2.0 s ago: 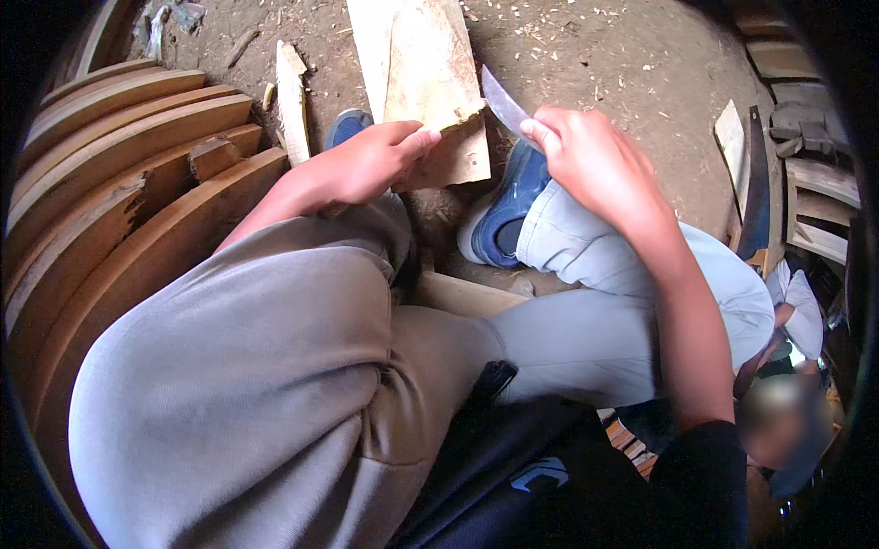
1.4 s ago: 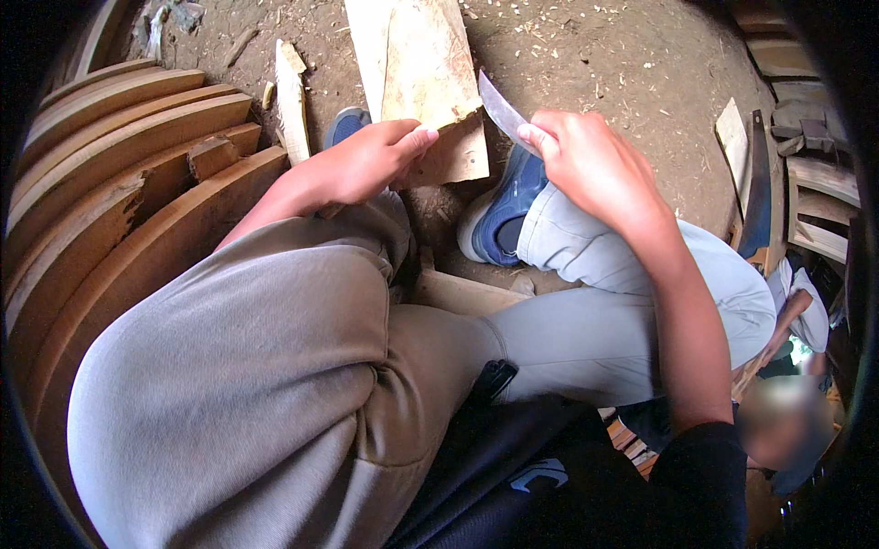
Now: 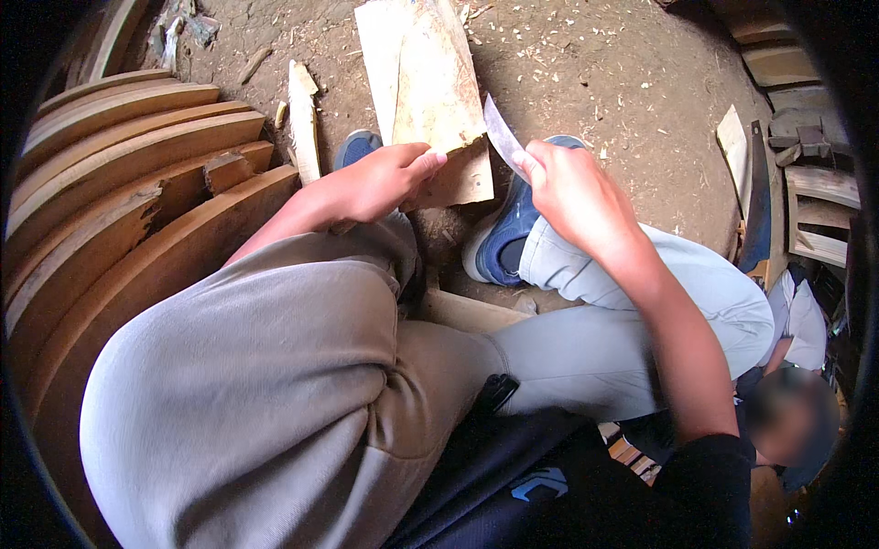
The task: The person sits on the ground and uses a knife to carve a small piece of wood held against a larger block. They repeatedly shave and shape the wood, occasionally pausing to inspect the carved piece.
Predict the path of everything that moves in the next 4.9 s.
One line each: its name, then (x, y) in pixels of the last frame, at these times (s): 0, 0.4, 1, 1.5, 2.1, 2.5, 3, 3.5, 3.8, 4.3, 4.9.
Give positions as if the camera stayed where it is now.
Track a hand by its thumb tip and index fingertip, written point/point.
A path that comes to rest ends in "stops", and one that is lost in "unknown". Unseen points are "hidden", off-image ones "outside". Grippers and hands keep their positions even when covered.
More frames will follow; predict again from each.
carving knife with wooden handle: (510, 148) (514, 143) (516, 157) (511, 155) (507, 143) (517, 156) (512, 158) (498, 133) (522, 145) (512, 154) (504, 150)
right hand: (528, 157)/(535, 171) (531, 150)/(536, 163) (538, 167)/(541, 179) (533, 166)/(542, 180) (527, 148)/(536, 163) (540, 165)/(550, 182) (535, 168)/(545, 184) (523, 144)/(535, 164) (545, 157)/(551, 170) (534, 163)/(549, 183) (518, 155)/(524, 176)

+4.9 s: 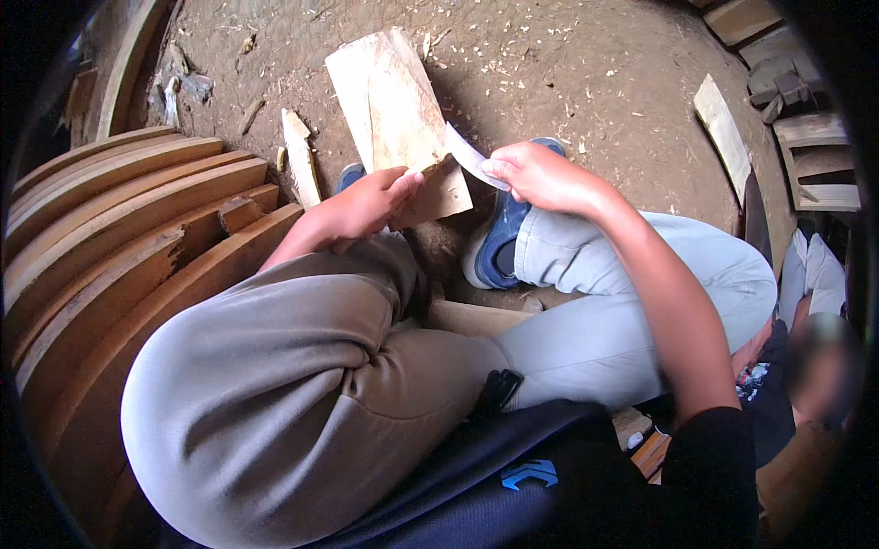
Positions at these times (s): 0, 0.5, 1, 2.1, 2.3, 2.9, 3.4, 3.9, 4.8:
carving knife with wooden handle: (475, 162) (523, 160) (483, 186) (470, 174) (466, 170) (455, 165) hidden hidden outside
small carved wooden stick: (413, 173) (414, 186) (411, 183) (408, 186) (405, 186) (396, 172) outside hidden outside
left hand: (420, 174)/(417, 198) (427, 192)/(414, 203) (422, 196)/(413, 203) (421, 192)/(413, 190) (416, 191)/(409, 181) (407, 183)/(401, 169) outside unknown
right hand: (487, 165)/(498, 183) (541, 182)/(548, 185) (505, 200)/(512, 199) (512, 212)/(498, 194) (504, 210)/(497, 192) (488, 200)/(485, 183) unknown

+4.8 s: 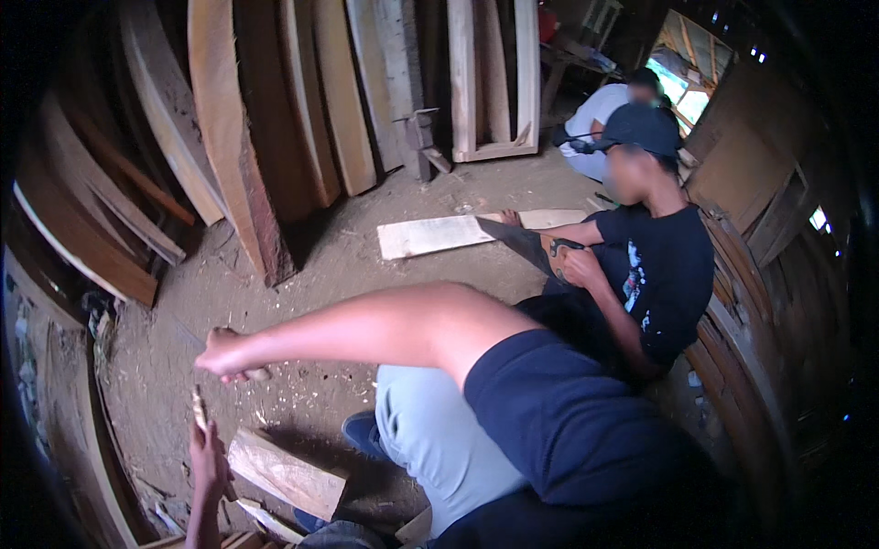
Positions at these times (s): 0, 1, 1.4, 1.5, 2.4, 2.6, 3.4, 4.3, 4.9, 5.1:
carving knife with wooden handle: (200, 346) (291, 448) (289, 449) (289, 448) (287, 448) (284, 451) (277, 438) (290, 452) stops
small carved wooden stick: (200, 416) (289, 486) stops
left hand: (210, 425)/(210, 427) (292, 481)/(294, 497) (291, 482)/(292, 497) (290, 482)/(292, 496) (294, 482)/(294, 496) (293, 483)/(292, 497) (294, 486)/(296, 500) (294, 487)/(306, 500) (291, 486)/(303, 499) (290, 482)/(299, 496)
right hand: (202, 368)/(217, 374) (295, 442)/(304, 432) (292, 441)/(298, 431) (293, 440)/(298, 430) (292, 433)/(297, 426) (288, 436)/(294, 430) (283, 433)/(289, 426) (295, 446)/(298, 433) stops

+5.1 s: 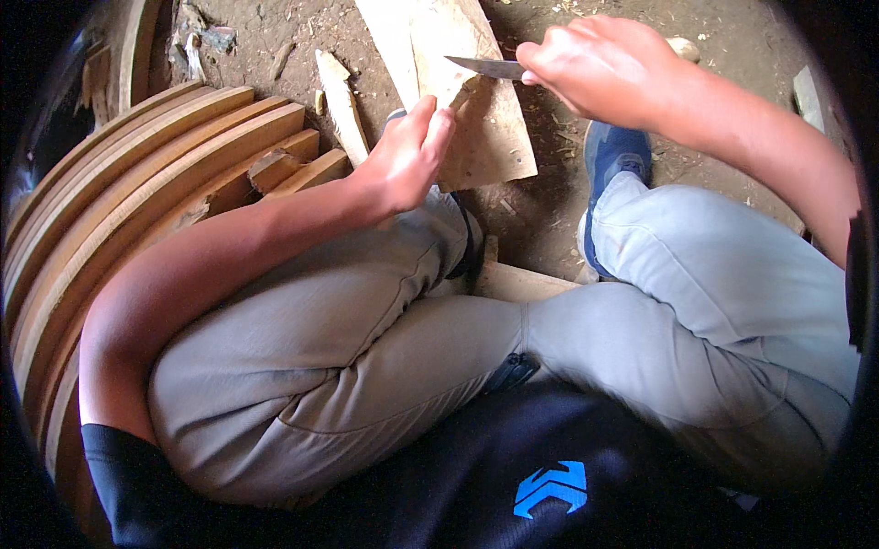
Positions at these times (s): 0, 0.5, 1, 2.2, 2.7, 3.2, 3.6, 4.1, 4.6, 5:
carving knife with wooden handle: (505, 70) (506, 68) (539, 76) (517, 73) (535, 59) (517, 64) (522, 67) (522, 50) (536, 77) (534, 80)
small carved wooden stick: (441, 107) (446, 108) (455, 117) (462, 129) (450, 123) (439, 117) (450, 114) (445, 113) (461, 122) (462, 123)
left hand: (446, 106)/(432, 129) (449, 109)/(439, 125) (461, 115)/(450, 145) (479, 110)/(464, 141) (462, 111)/(452, 139) (445, 111)/(437, 135) (456, 113)/(436, 130) (456, 113)/(442, 132) (480, 112)/(463, 135) (478, 112)/(462, 139)
right hand: (542, 67)/(545, 60) (521, 72)/(546, 74) (570, 86)/(572, 75) (564, 117)/(565, 116) (572, 65)/(566, 54) (545, 63)/(555, 57) (562, 68)/(574, 63) (543, 51)/(567, 59) (573, 89)/(577, 82) (566, 84)/(591, 98)

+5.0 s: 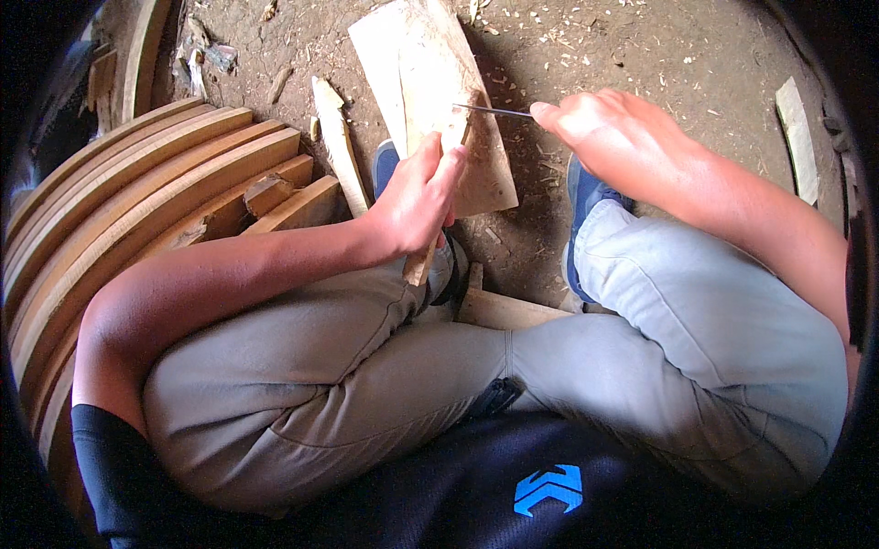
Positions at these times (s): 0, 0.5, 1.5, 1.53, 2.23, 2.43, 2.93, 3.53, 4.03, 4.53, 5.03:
carving knife with wooden handle: (516, 114) (503, 117) (500, 101) (500, 101) (501, 108) (495, 111) (490, 108) (503, 114) (501, 127) (500, 128) (491, 125)
small carved wooden stick: (446, 156) (443, 156) (432, 154) (431, 153) (431, 157) (434, 156) (431, 150) (437, 172) (443, 172) stops
left hand: (461, 147)/(446, 172) (456, 146)/(440, 166) (443, 157)/(428, 169) (442, 156)/(428, 169) (442, 152)/(428, 157) (449, 151)/(428, 163) (444, 154)/(425, 166) (459, 166)/(436, 179) (464, 163)/(444, 175) (474, 159)/(451, 176) (467, 164)/(442, 177)
right hand: (547, 119)/(573, 131) (542, 147)/(545, 138) (530, 101)/(539, 94) (529, 101)/(539, 94) (538, 105)/(535, 98) (545, 114)/(533, 111) (505, 109)/(534, 116) (548, 128)/(546, 121) (537, 133)/(549, 134) (539, 165)/(535, 153) (542, 164)/(538, 162)

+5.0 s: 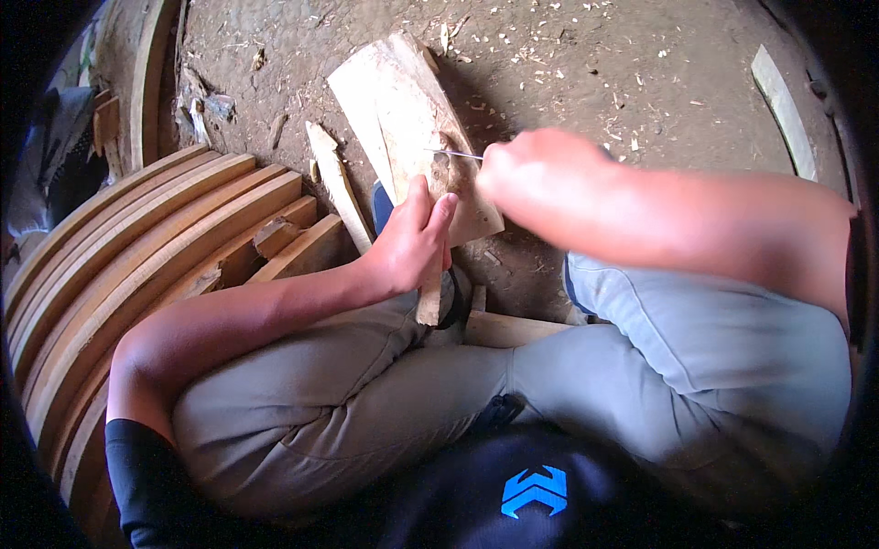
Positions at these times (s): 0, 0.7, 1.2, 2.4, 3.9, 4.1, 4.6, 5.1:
carving knife with wooden handle: (471, 156) (477, 153) (471, 149) (482, 116) (467, 159) (463, 161) (469, 159) (474, 139)
left hand: (455, 195)/(434, 208) (447, 193)/(424, 216) (446, 201)/(420, 208) (434, 192)/(427, 209) (455, 204)/(431, 197) (456, 212)/(434, 197) (453, 199)/(430, 193) (440, 194)/(438, 192)
right hand: (523, 188)/(520, 186) (523, 153)/(518, 154) (514, 143)/(510, 144) (503, 117)/(509, 129) (515, 215)/(511, 206) (507, 216)/(502, 205) (510, 214)/(501, 204) (530, 171)/(521, 149)

